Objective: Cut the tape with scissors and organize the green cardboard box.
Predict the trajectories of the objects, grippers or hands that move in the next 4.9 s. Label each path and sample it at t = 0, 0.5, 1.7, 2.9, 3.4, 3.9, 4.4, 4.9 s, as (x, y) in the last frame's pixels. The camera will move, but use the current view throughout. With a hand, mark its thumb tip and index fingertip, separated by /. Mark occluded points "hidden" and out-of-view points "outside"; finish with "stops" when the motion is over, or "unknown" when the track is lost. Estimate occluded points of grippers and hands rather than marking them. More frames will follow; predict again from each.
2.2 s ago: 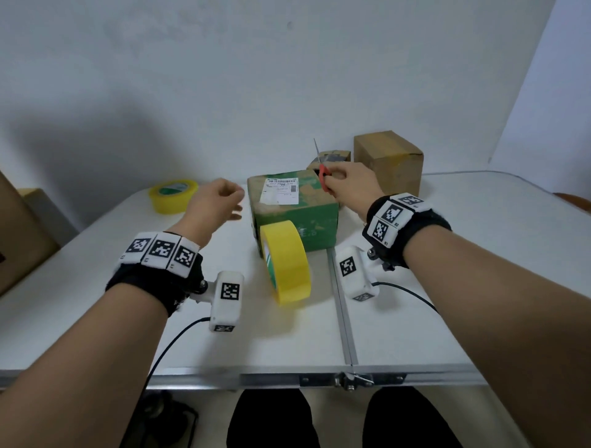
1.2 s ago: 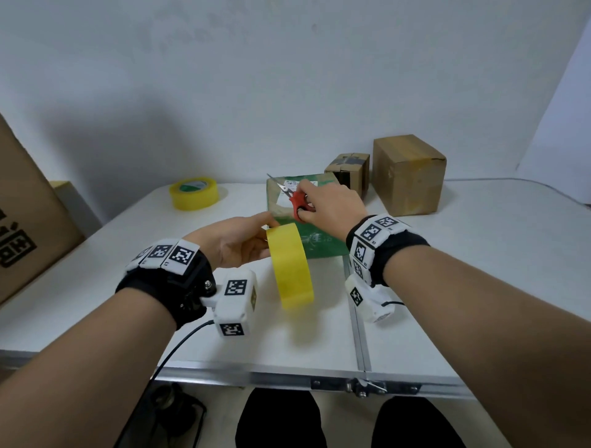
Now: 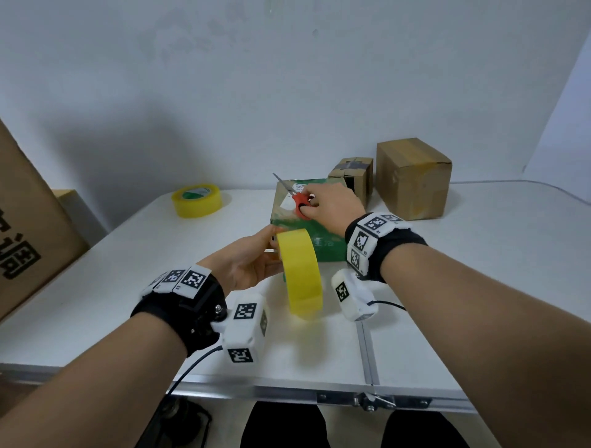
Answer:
yellow tape roll: (299, 272) (300, 280) (302, 283) (277, 293) (230, 277) (208, 254) stops
red-handled scissors: (297, 197) (323, 223) (332, 242) (358, 278) (357, 276) (400, 270) hidden hidden
left hand: (290, 232)/(289, 240) (294, 235)/(295, 243) (296, 234)/(297, 243) (267, 229)/(271, 233) (243, 249)/(247, 256) (256, 229)/(255, 210) (297, 213)/(291, 202) (301, 247)/(289, 201)
right hand: (298, 206)/(304, 202) (304, 229)/(320, 239) (327, 254)/(325, 253) (343, 285)/(369, 276) (356, 283)/(370, 278) (396, 247)/(397, 245) (310, 206)/(306, 196) (311, 208)/(308, 197)

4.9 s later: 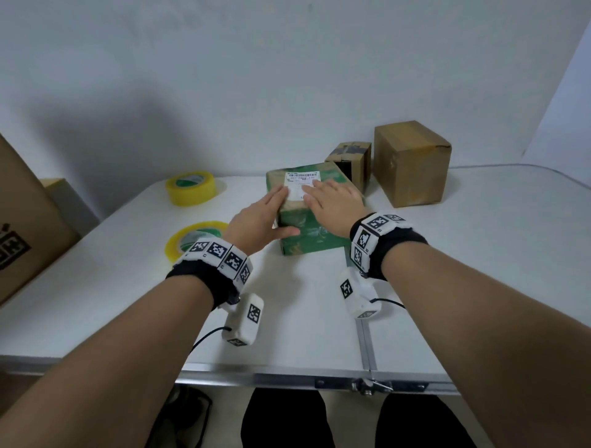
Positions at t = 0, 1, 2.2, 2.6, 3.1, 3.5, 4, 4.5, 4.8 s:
green cardboard box: (310, 211) (324, 222) (328, 228) (329, 215) (312, 183) (315, 178) (320, 189) (318, 177) (326, 182)
left hand: (297, 234)/(285, 187) (299, 256)/(299, 197) (309, 214)/(308, 194) (306, 210)/(299, 187) (272, 163)/(277, 192) (244, 180)/(266, 213) (284, 199)/(283, 174) (275, 196)/(281, 176) (302, 224)/(291, 208)
right hand: (308, 194)/(304, 182) (313, 195)/(335, 170) (358, 198)/(366, 184) (349, 187)/(374, 178) (353, 154)/(370, 140) (361, 162)/(374, 165) (363, 191)/(369, 175) (358, 189)/(369, 179) (359, 186)/(373, 179)

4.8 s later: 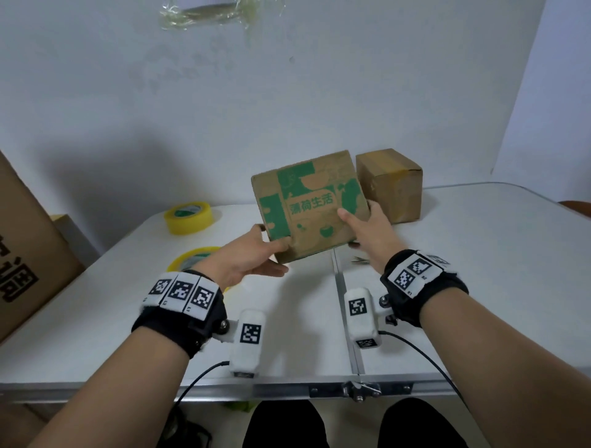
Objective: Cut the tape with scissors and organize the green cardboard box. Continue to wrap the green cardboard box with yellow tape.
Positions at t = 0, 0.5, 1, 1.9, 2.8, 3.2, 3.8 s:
green cardboard box: (310, 206) (315, 238) (315, 240) (296, 243) (293, 247) (293, 247) (274, 250)
yellow tape roll: (196, 261) (196, 261) (196, 261) (206, 262) (266, 186) (328, 195) (344, 237)
left hand: (291, 244)/(281, 231) (279, 247)/(291, 247) (278, 223)/(273, 220) (222, 257)/(213, 229) (286, 164)/(270, 136) (301, 160)/(301, 153) (280, 248)/(274, 227)
right hand: (340, 208)/(353, 202) (330, 224)/(375, 208) (331, 222)/(364, 215) (318, 223)/(328, 219) (284, 161)/(281, 155) (339, 152)/(337, 156) (351, 189)/(344, 189)

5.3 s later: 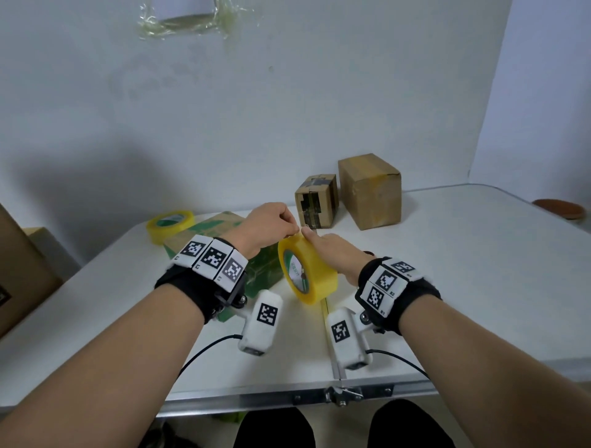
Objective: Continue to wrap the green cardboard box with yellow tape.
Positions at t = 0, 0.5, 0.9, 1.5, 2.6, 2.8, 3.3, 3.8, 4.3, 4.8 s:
green cardboard box: (251, 263) (251, 263) (251, 263) (251, 263) (251, 263) (251, 263) (251, 263) (251, 263) (251, 263) (222, 264)
yellow tape roll: (307, 268) (307, 269) (310, 254) (290, 269) (294, 272) (292, 273) stops
left hand: (296, 227)/(294, 226) (302, 231)/(301, 232) (282, 219)/(281, 219) (224, 202)/(221, 205) (226, 220)/(219, 221) (226, 218)/(221, 221) (216, 221)/(211, 211) (216, 232)/(218, 224) (254, 245)/(245, 226) (258, 258)/(256, 225)
right hand: (299, 221)/(308, 246) (309, 223)/(315, 245) (305, 212)/(311, 229) (283, 221)/(288, 234) (271, 235)/(286, 222) (267, 236)/(282, 221) (264, 237)/(261, 232) (267, 238)/(261, 233) (266, 240)/(261, 235) (264, 241)/(272, 234)

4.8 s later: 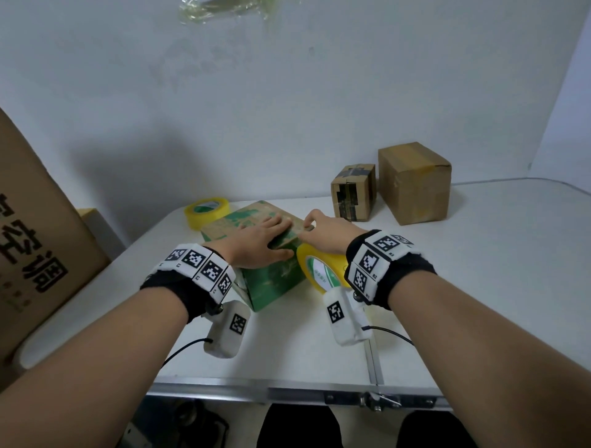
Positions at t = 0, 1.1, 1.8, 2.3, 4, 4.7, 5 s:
green cardboard box: (259, 257) (262, 236) (232, 226) (238, 223) (246, 216) (241, 212) (241, 212)
yellow tape roll: (324, 269) (303, 182) (264, 159) (264, 166) (278, 256) (275, 252) (272, 254)
left hand: (293, 250)/(290, 216) (274, 202)/(278, 200) (254, 237)/(240, 172) (250, 229)/(238, 170) (259, 217)/(263, 170) (256, 212)/(264, 171) (257, 212)/(264, 171)
right hand: (299, 233)/(308, 227) (288, 129)/(299, 137) (249, 100)/(279, 126) (260, 117)/(280, 141) (266, 212)/(277, 237) (292, 213)/(290, 237) (367, 246)/(378, 238)

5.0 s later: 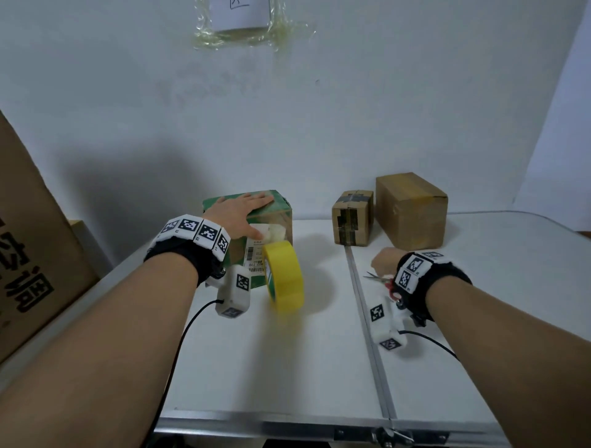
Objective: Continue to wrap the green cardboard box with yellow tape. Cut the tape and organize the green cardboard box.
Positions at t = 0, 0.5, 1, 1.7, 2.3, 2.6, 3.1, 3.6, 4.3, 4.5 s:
yellow tape roll: (284, 275) (284, 275) (284, 275) (284, 275) (266, 279) stops
red-handled scissors: (386, 284) (380, 288) (339, 221) (274, 205) (271, 207) (272, 206) (273, 203) (289, 201) (297, 240) (296, 240)
left hand: (263, 234)/(271, 193) (264, 234)/(272, 194) (263, 237)/(277, 196) (258, 229)/(263, 186) (271, 238)/(267, 249) (269, 240)/(270, 244) (271, 244)/(272, 246) stops
right hand: (369, 271)/(379, 263) (372, 294)/(388, 292) (339, 233)/(340, 224) (274, 211)/(273, 202) (274, 215)/(277, 212) (274, 212)/(277, 208) (276, 210)/(279, 205) (287, 206)/(285, 211) (284, 244)/(298, 253) (285, 244)/(302, 248)

